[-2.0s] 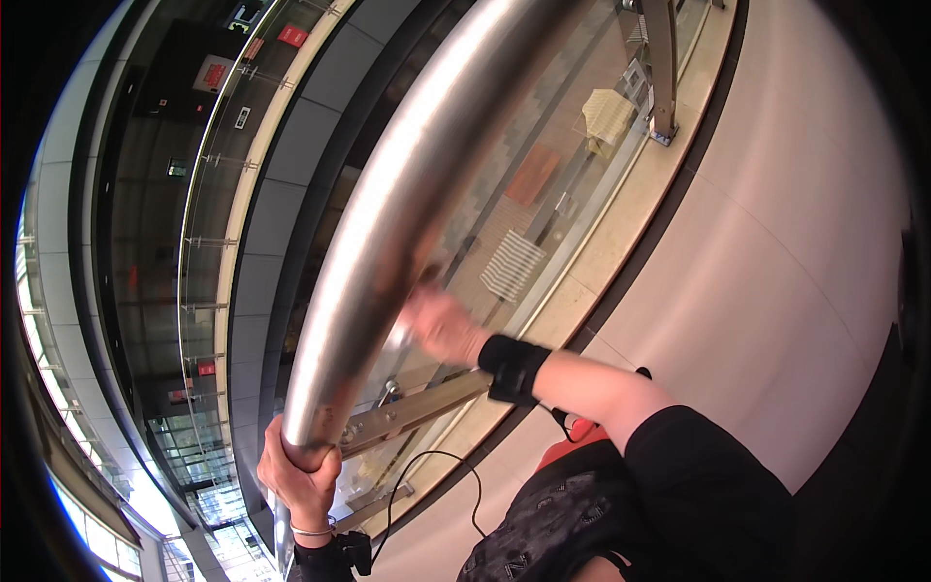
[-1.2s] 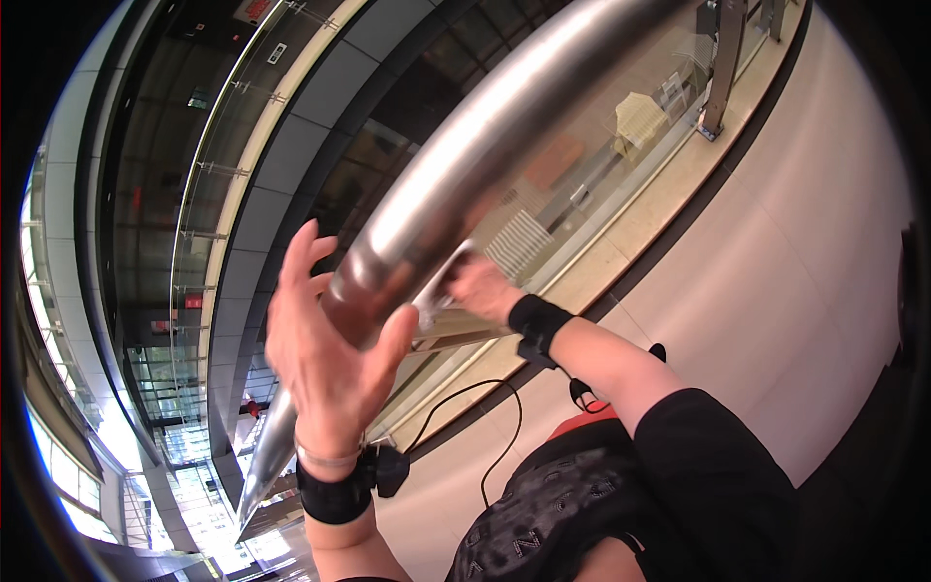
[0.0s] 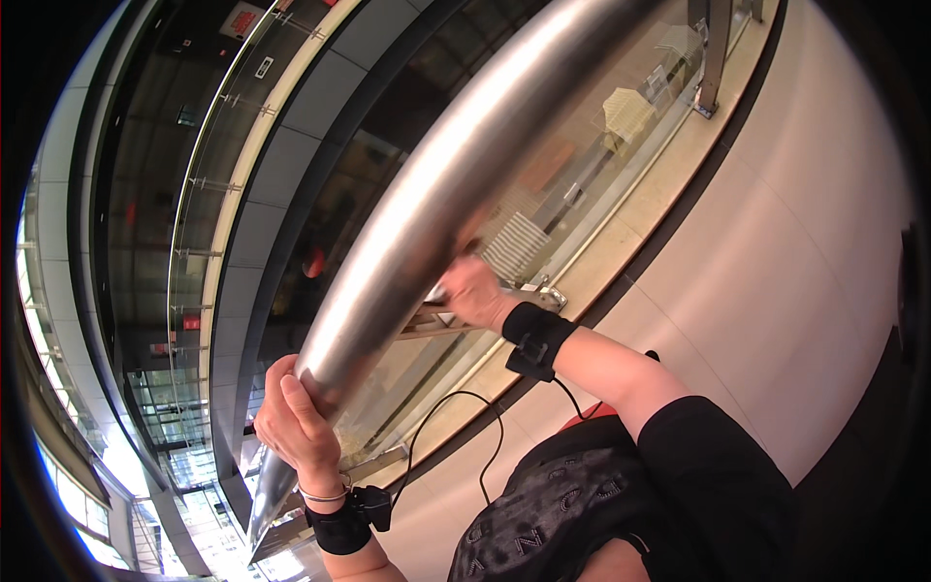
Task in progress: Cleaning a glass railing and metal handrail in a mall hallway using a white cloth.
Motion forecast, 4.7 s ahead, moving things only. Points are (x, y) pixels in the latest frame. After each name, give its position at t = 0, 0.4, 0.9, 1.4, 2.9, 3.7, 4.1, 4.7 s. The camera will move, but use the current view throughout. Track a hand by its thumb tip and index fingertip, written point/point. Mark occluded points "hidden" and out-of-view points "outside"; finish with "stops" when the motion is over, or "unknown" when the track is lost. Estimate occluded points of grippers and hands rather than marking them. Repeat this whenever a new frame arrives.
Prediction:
white cleaning cloth: (438, 292) (476, 266) (615, 60) outside (287, 397) (302, 322) (281, 349) (535, 211)
left hand: (285, 370)/(299, 358) (289, 362)/(303, 359) (293, 360)/(305, 372) (297, 351)/(308, 362) (260, 425)/(268, 423) (282, 437)/(279, 434) stops
right hand: (443, 277)/(426, 267) (488, 187)/(477, 176) (612, 30)/(629, 21) outside (302, 413)/(282, 398) (319, 330)/(327, 319) (317, 379)/(296, 357) (486, 175)/(556, 116)

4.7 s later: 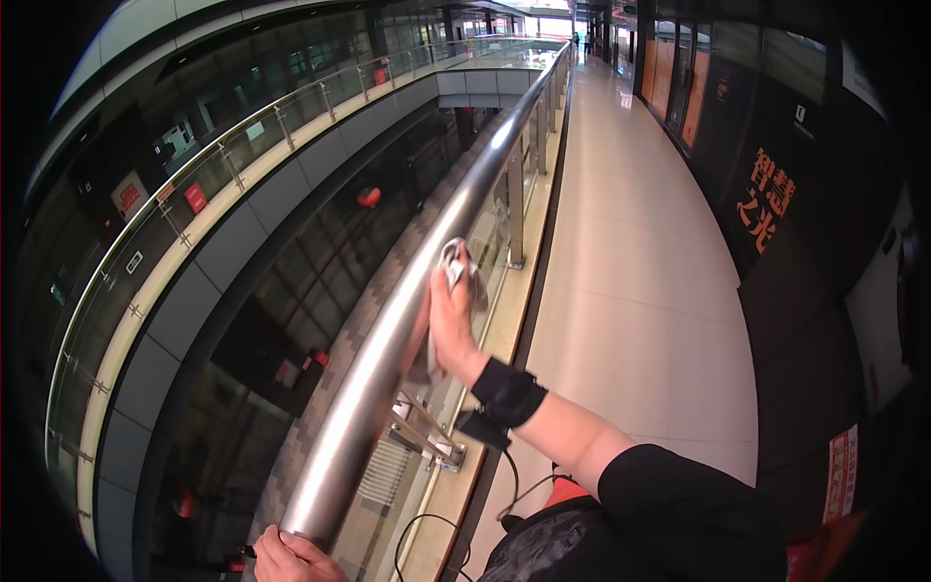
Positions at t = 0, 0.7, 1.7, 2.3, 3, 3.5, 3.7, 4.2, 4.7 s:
white cleaning cloth: (457, 291) (467, 362) (580, 330) (601, 328) (554, 342) (554, 322) (556, 320) (562, 312) (585, 299)
left hand: (282, 532)/(274, 527) (434, 461)/(421, 438) (551, 328)/(541, 314) (591, 350)/(563, 319) (516, 326)/(532, 322) (506, 315)/(527, 307) (512, 313)/(535, 302) (497, 321)/(519, 311) (537, 340)/(512, 322)
right hand: (436, 270)/(456, 246) (476, 343)/(466, 303) (615, 323)/(611, 325) (595, 296)/(586, 301) (565, 320)/(550, 289) (585, 284)/(569, 278) (579, 281)/(564, 275) (602, 266)/(592, 255) (604, 264)/(590, 255)

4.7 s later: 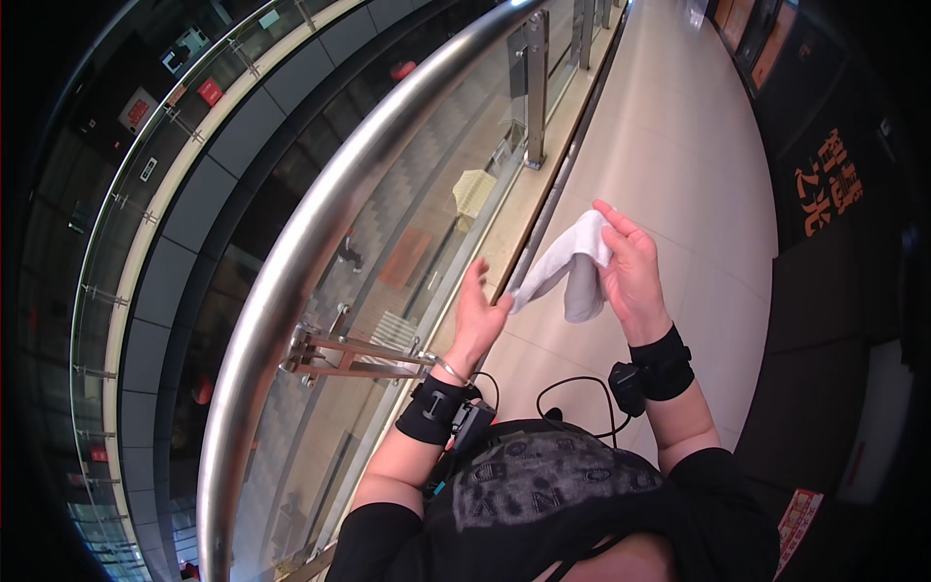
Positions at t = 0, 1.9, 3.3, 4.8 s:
white cleaning cloth: (573, 262) (539, 300) (546, 312) (434, 320)
left hand: (510, 289)/(487, 259) (508, 253)/(523, 264) (527, 269)/(541, 287) (360, 285)/(383, 267)
right hand: (609, 223)/(596, 202) (561, 279)/(563, 279) (545, 260)/(548, 261) (510, 369)/(499, 359)

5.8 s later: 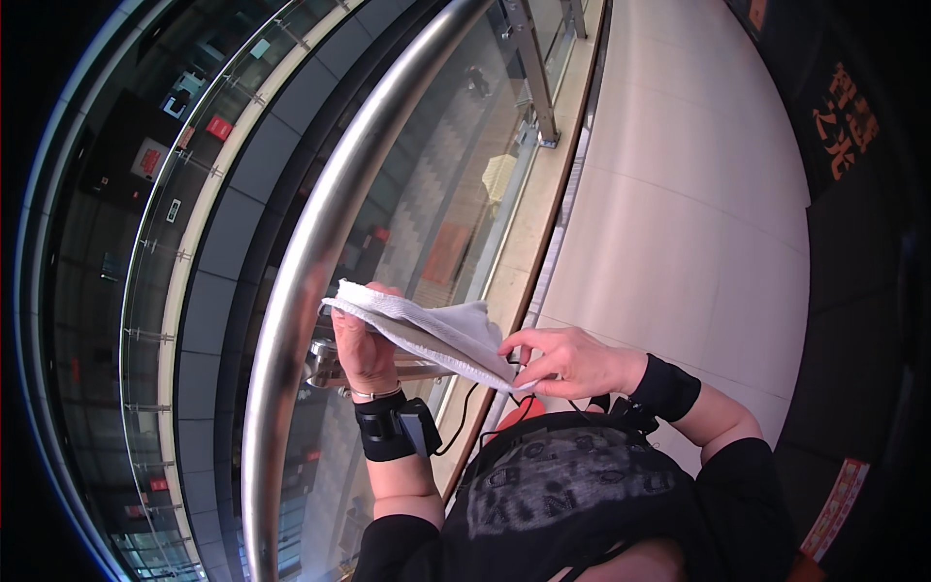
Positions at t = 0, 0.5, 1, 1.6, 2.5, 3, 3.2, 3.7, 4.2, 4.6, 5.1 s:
white cleaning cloth: (433, 335) (439, 340) (474, 295) (497, 275) (560, 291) (549, 281) (542, 269) (534, 264) (551, 279) (567, 315) (491, 336)
left hand: (341, 313)/(374, 289) (353, 298)/(384, 290) (360, 270)/(379, 268) (402, 244)/(425, 239) (497, 286)/(476, 269) (504, 298)/(500, 266) (488, 287)/(490, 269) (477, 262)/(481, 255) (536, 262)/(545, 256) (548, 289)/(551, 282) (485, 339)/(474, 332)
right hand: (534, 386)/(520, 384) (526, 390)/(505, 389) (577, 287)/(570, 284) (577, 274)/(571, 261) (590, 241)/(585, 224) (593, 260)/(587, 232) (601, 250)/(592, 237) (606, 227)/(608, 231) (552, 265)/(540, 275) (574, 309)/(561, 306) (506, 348)/(499, 312)

